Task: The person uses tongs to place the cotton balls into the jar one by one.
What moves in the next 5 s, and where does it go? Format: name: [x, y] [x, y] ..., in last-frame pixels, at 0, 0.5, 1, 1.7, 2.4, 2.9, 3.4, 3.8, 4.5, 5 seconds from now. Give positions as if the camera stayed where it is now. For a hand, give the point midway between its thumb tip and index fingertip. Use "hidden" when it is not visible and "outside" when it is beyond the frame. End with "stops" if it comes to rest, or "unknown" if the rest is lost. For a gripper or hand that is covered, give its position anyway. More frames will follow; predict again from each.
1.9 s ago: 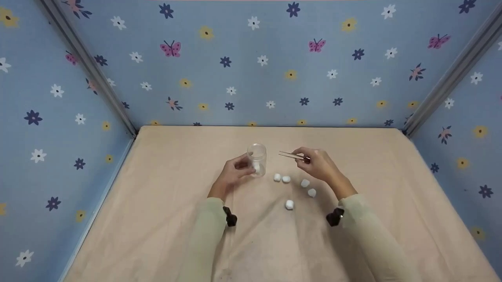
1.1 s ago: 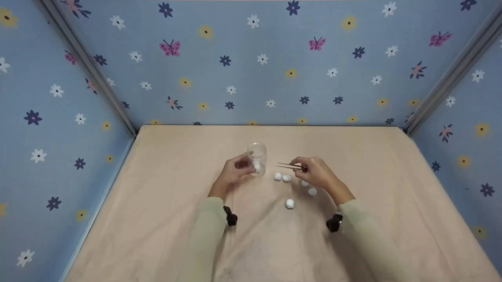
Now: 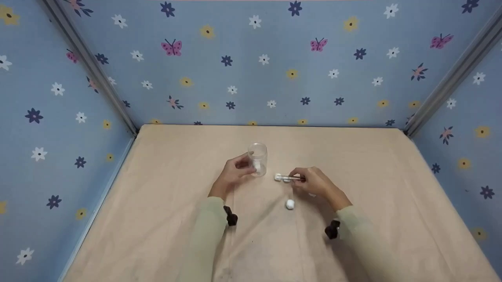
metal tweezers: [291, 178] [291, 178] [291, 178] [292, 177] [292, 174] [293, 172] [294, 166] [295, 162] [296, 155] [295, 151]
white cotton ball: [278, 177] [278, 177] [278, 177] [278, 177] [279, 172] [279, 170] [280, 165] [280, 160] [280, 152] [279, 148]
right hand: [285, 176] [285, 177] [285, 178] [286, 176] [287, 171] [288, 170] [289, 165] [290, 161] [290, 153] [289, 149]

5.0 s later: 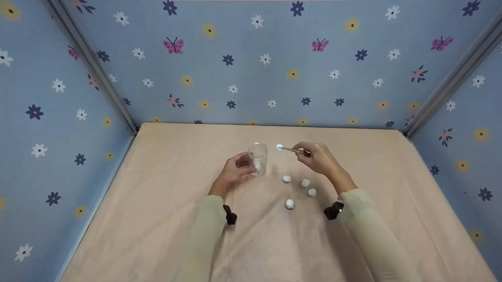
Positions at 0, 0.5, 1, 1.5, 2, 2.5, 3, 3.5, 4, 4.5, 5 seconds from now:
metal tweezers: [295, 150] [291, 146] [284, 145] [277, 145] [275, 145] [275, 145] [277, 144] [282, 145] [288, 149] [296, 158] [298, 168]
white cotton ball: [279, 147] [276, 142] [267, 141] [261, 141] [258, 141] hidden hidden hidden hidden hidden hidden
right hand: [289, 149] [286, 144] [278, 144] [271, 142] [269, 143] [270, 143] [271, 142] [275, 144] [283, 148] [291, 156] [292, 167]

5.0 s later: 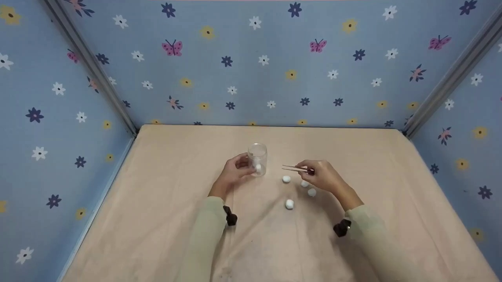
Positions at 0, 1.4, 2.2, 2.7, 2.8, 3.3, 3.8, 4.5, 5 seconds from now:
metal tweezers: [298, 168] [298, 179] [299, 179] [301, 176] [301, 175] [302, 170] [300, 162] [297, 155] [294, 150]
white cotton ball: [286, 179] [286, 179] [286, 179] [287, 176] [287, 175] [287, 169] [285, 161] [282, 153] [278, 148]
right hand: [292, 167] [293, 178] [293, 178] [295, 176] [295, 175] [296, 169] [294, 161] [291, 153] [287, 148]

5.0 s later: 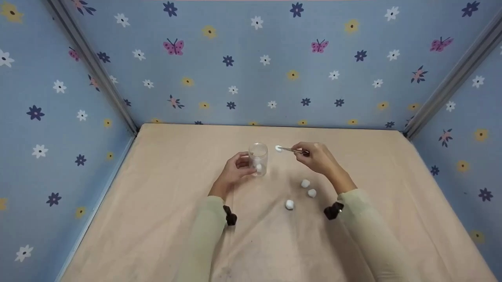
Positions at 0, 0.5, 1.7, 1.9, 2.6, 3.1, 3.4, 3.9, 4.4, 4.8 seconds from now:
metal tweezers: [294, 150] [283, 147] [274, 144] [275, 144] [283, 147] [290, 149] [293, 151] [300, 153] [305, 156] [310, 161]
white cotton ball: [278, 148] [268, 145] hidden hidden hidden hidden hidden hidden hidden hidden
right hand: [288, 148] [277, 145] [269, 143] [270, 142] [278, 146] [283, 146] [287, 148] [294, 150] [300, 153] [304, 159]

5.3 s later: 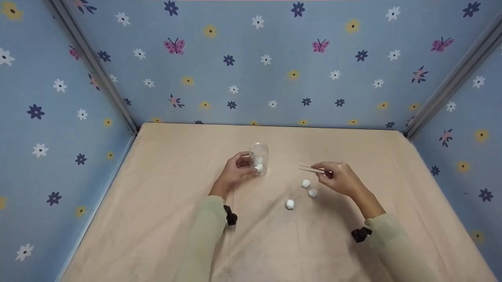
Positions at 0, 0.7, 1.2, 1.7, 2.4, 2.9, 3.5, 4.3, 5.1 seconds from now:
metal tweezers: [315, 170] [316, 180] [318, 182] [319, 184] [318, 184] [317, 178] [313, 168] [306, 158] [295, 158]
white cotton ball: [306, 183] [306, 183] [306, 183] [306, 183] [305, 184] [304, 179] [285, 166] [280, 164] [280, 164]
right hand: [310, 168] [310, 177] [312, 181] [314, 183] [314, 184] [313, 177] [308, 167] [300, 156] [290, 156]

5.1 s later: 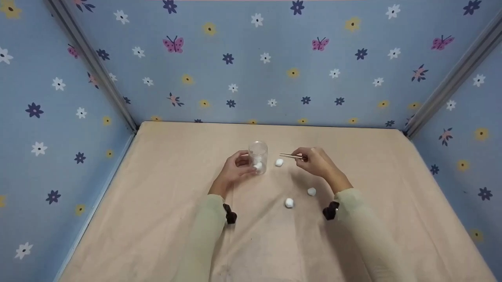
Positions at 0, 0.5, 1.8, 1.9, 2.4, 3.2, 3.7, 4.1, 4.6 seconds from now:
metal tweezers: [294, 157] [291, 163] [292, 165] [293, 164] [299, 157] [298, 147] [290, 144] [282, 144] [276, 145]
white cotton ball: [279, 162] [279, 162] [280, 162] [281, 160] [285, 152] [284, 142] [275, 139] [267, 140] [261, 141]
right hand: [289, 155] [285, 161] [285, 164] [286, 162] [293, 156] [293, 146] [284, 143] [276, 143] [271, 143]

